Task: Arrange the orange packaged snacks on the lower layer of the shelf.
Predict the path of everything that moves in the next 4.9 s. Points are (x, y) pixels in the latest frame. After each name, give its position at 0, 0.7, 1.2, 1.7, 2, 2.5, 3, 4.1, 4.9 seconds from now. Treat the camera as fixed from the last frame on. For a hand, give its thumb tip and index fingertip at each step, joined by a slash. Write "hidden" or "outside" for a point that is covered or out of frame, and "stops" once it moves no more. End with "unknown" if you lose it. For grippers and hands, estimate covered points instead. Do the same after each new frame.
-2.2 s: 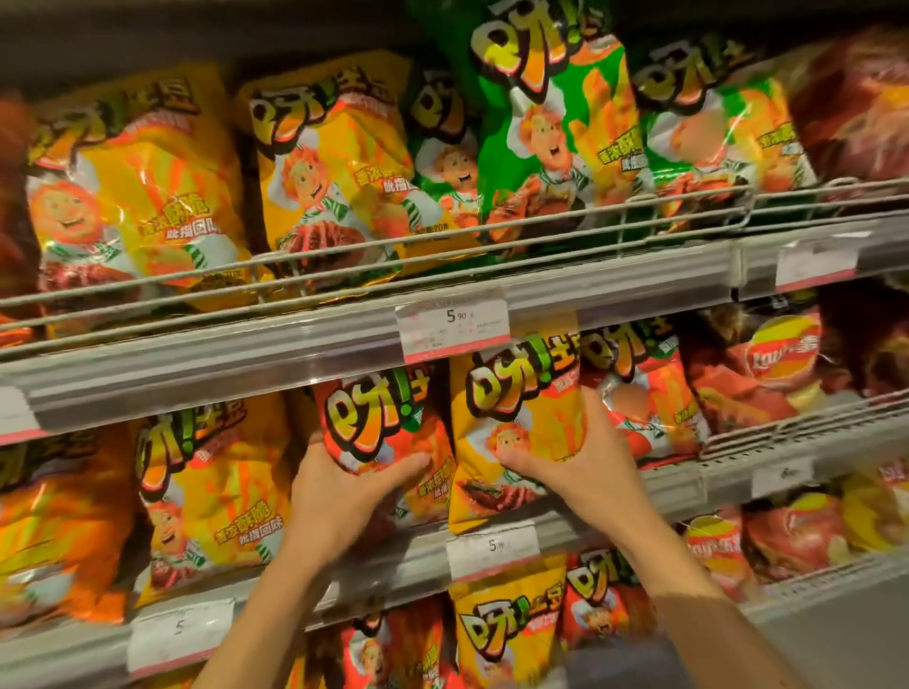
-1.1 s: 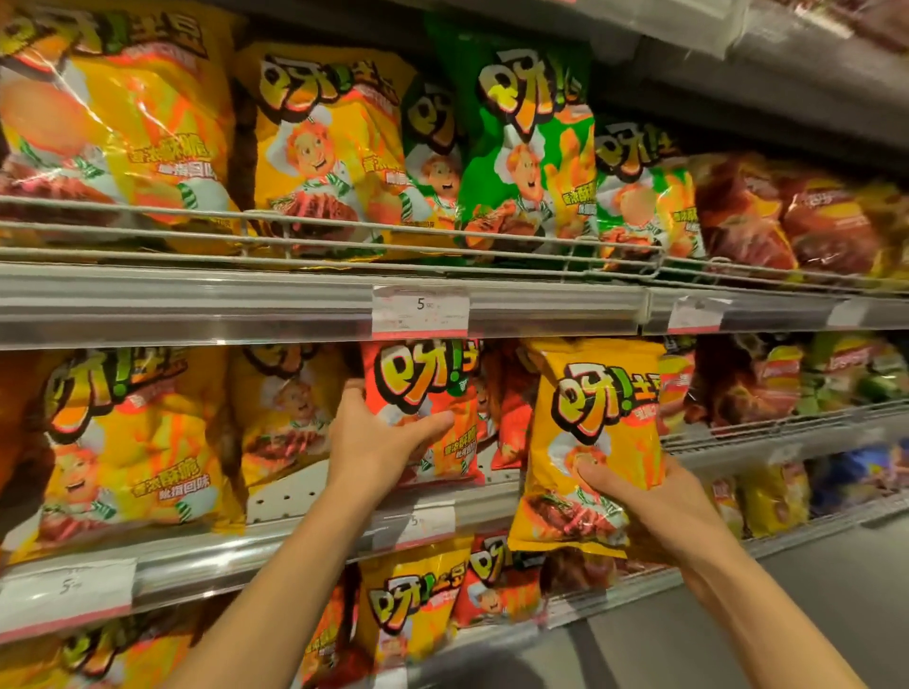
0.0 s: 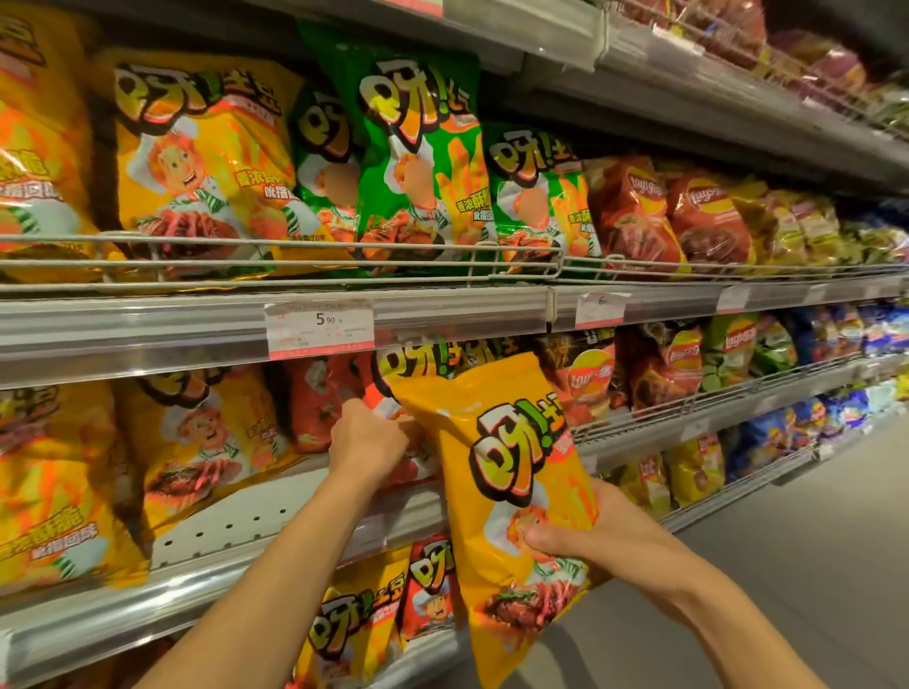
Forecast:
red tomato potato-stick bag: (405, 391) (405, 413) stops
yellow potato-stick bag: (514, 504) (287, 527) (226, 440) (232, 438) stops
red tomato potato-stick bag: (228, 683) (228, 683) (228, 683) (228, 683) (228, 683) (228, 683) (217, 666) (228, 664) (348, 610)
yellow potato-stick bag: (351, 625) (351, 625) (351, 625) (351, 625) (351, 625) (351, 625) (355, 614) (385, 644) outside
left hand: (413, 415)/(391, 427) (183, 628)/(175, 578) outside/(138, 593) (183, 655)/(157, 587) outside/(191, 663) outside outside/(180, 685) outside/(208, 657) (343, 625)/(339, 613)
right hand: (522, 538)/(511, 489) (275, 549)/(306, 494) (198, 455)/(286, 429) (192, 494)/(294, 445) (269, 540)/(301, 480) (407, 657)/(426, 642) (330, 680)/(366, 655) outside/(386, 641) outside

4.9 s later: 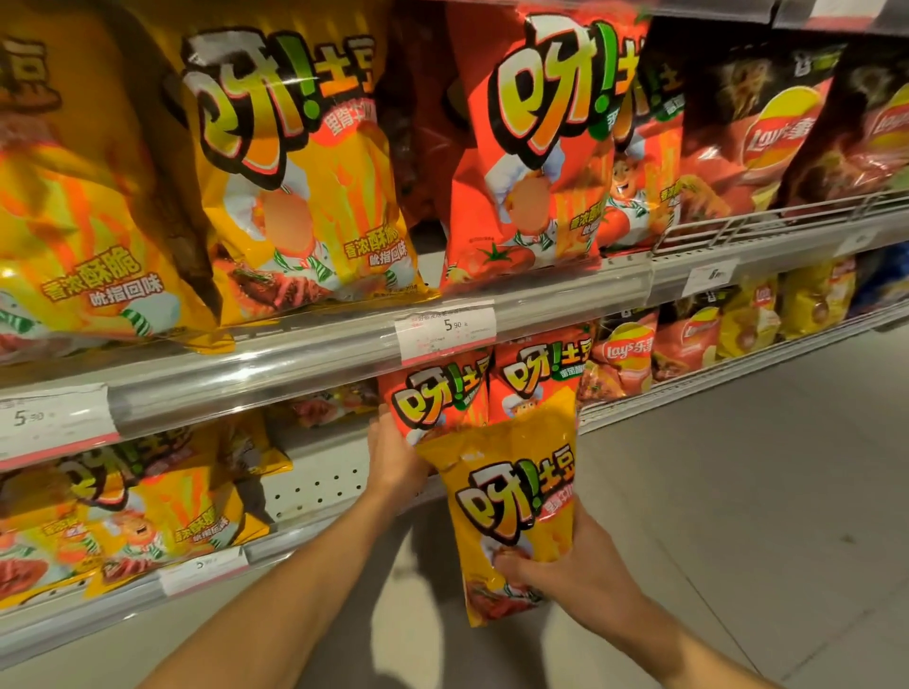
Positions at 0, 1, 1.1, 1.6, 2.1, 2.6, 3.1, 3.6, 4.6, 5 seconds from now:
red tomato potato-stick bag: (438, 409) (461, 407) stops
yellow potato-stick bag: (511, 509) (321, 446) (326, 445) (312, 455) (322, 442) stops
left hand: (435, 421)/(428, 412) (115, 626)/(74, 568) (115, 627)/(80, 568) (111, 643)/(81, 568) outside outside outside outside outside outside
right hand: (491, 566)/(521, 495) (283, 461)/(339, 447) (282, 463)/(346, 448) (276, 459)/(325, 441) (286, 488)/(356, 458) outside outside outside outside outside

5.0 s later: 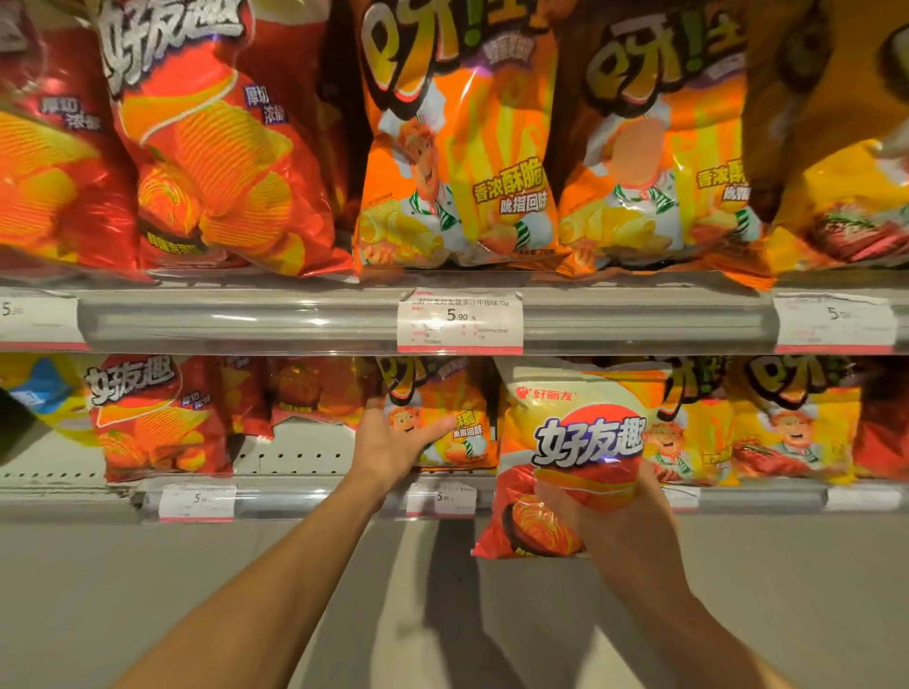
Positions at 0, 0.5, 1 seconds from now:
red ridged potato chip bag: (571, 457) (406, 460) (294, 400)
left hand: (455, 425)/(416, 393) (354, 450)/(347, 447) (246, 547)/(213, 484)
right hand: (533, 492)/(579, 452) (369, 501)/(432, 447) (257, 392)/(348, 377)

